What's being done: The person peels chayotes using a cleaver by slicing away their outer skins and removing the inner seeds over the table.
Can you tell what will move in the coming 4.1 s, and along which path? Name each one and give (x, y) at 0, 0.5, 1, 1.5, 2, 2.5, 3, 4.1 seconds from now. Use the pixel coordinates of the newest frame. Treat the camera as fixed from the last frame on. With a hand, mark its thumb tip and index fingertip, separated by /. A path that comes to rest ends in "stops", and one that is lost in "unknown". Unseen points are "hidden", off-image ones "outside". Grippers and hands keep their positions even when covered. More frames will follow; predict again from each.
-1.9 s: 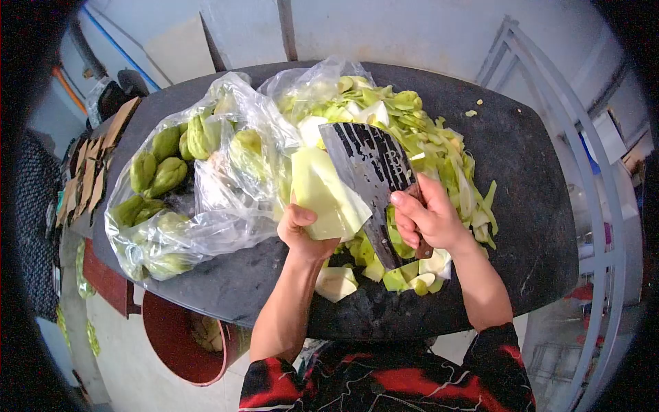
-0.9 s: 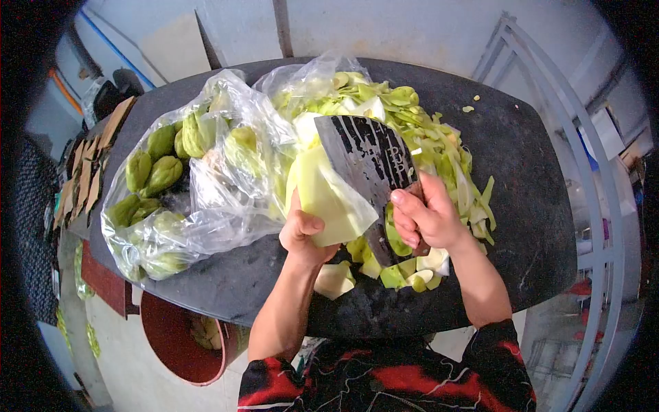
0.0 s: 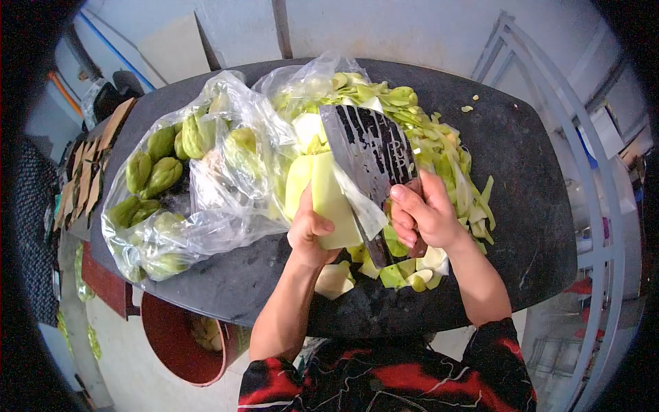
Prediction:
cleaver with dark blade: (375, 163) (381, 154) (380, 153) (402, 148) (432, 144) (454, 205) (449, 208) (427, 213)
peeled chayote half: (334, 204) (327, 188) (327, 181) (321, 178) (307, 195) (150, 322) hidden hidden
left hand: (324, 228)/(341, 163) (342, 204)/(329, 153) (367, 202)/(322, 147) (350, 192)/(317, 152) (266, 188)/(314, 144) (139, 322)/(140, 308) (193, 316)/(192, 316) (302, 154)/(297, 143)
right hand: (391, 188)/(395, 194) (399, 182)/(403, 193) (394, 192)/(399, 197) (420, 189)/(421, 190) (451, 185)/(448, 185) (474, 231)/(482, 233) (473, 234)/(483, 240) (448, 234)/(458, 238)

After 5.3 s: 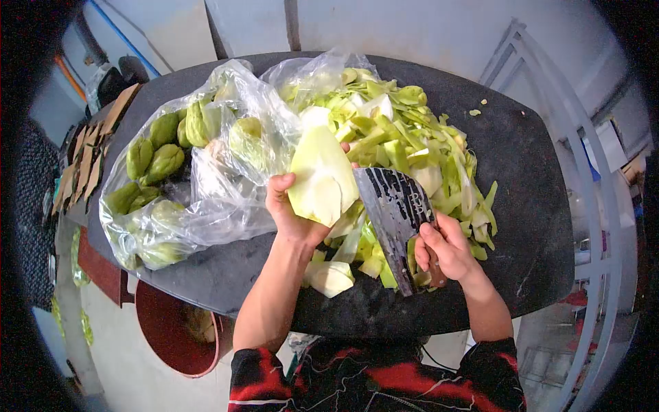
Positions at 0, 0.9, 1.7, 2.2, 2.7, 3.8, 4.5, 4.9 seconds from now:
cleaver with dark blade: (397, 214) (414, 191) (399, 185) (378, 169) (299, 247) (282, 221) (343, 165) (381, 142)
peeled chayote half: (321, 177) (372, 210) (365, 211) (316, 196) (251, 186) (298, 193) (294, 184) (285, 179)
left hand: (288, 174)/(331, 136) (349, 195)/(376, 171) (333, 185)/(372, 175) (274, 179)/(314, 151) (216, 197)/(224, 151) (266, 204)/(263, 156) (295, 204)/(285, 138) (256, 179)/(286, 136)
right hand: (421, 226)/(420, 237) (427, 215)/(424, 231) (415, 205)/(416, 223) (395, 191)/(393, 207) (346, 278)/(346, 262) (332, 262)/(331, 241) (362, 204)/(379, 202) (389, 161)/(398, 172)

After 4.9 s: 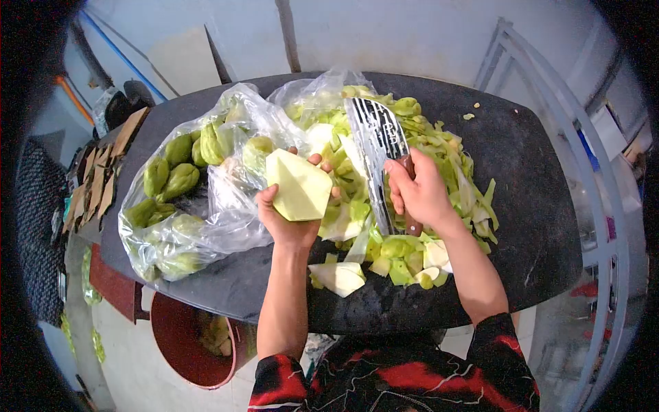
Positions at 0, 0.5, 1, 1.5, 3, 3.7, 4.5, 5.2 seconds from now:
cleaver with dark blade: (379, 149) (414, 139) (457, 167) (448, 179) (407, 213) (400, 166) (371, 200) (345, 238)
peeled chayote half: (299, 185) (181, 269) hidden hidden hidden hidden hidden hidden
whole green chayote: (257, 153) (257, 153) (257, 153) (257, 153) (372, 174) (344, 180) (315, 172) (340, 187)
left hand: (274, 186)/(297, 149) (158, 278)/(164, 242) (225, 324)/(228, 325) (145, 272)/(134, 264) (382, 202)/(364, 161) (361, 196)/(339, 167) (340, 189)/(315, 154) (359, 200)/(327, 163)
right hand: (387, 166)/(396, 175) (424, 153)/(430, 164) (470, 189)/(465, 183) (461, 201)/(461, 201) (439, 238)/(439, 215) (422, 193)/(424, 180) (405, 215)/(401, 200) (384, 238)/(380, 234)

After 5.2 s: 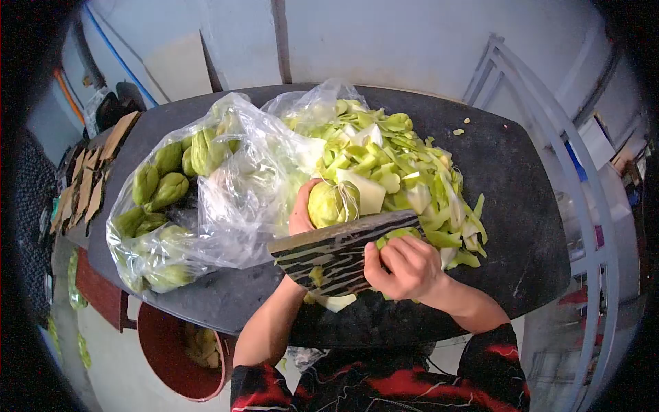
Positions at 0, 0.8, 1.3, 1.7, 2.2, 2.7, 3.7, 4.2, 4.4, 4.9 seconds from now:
cleaver with dark blade: (340, 255) (379, 209) (398, 182) (362, 225) (344, 242) (360, 228) (380, 197) (365, 200) (326, 259) (312, 256)
whole green chayote: (334, 204) (334, 206) (328, 196) (321, 205) (325, 201) (329, 201) (299, 200) (312, 213) stops
left hand: (353, 217)/(321, 180) (356, 230)/(340, 191) (318, 213)/(312, 168) (335, 231)/(328, 183) (334, 210)/(309, 179) (346, 227)/(317, 184) (263, 186)/(300, 174) (279, 189)/(315, 180) (274, 195)/(320, 191) (273, 203)/(320, 194)
right hand: (379, 255)/(374, 252) (398, 218)/(397, 212) (422, 210)/(427, 204) (401, 235)/(399, 226) (386, 245)/(382, 240) (394, 227)/(393, 224) (410, 219)/(404, 185) (394, 230)/(394, 189) (371, 254)/(356, 228) (354, 255)/(340, 231)

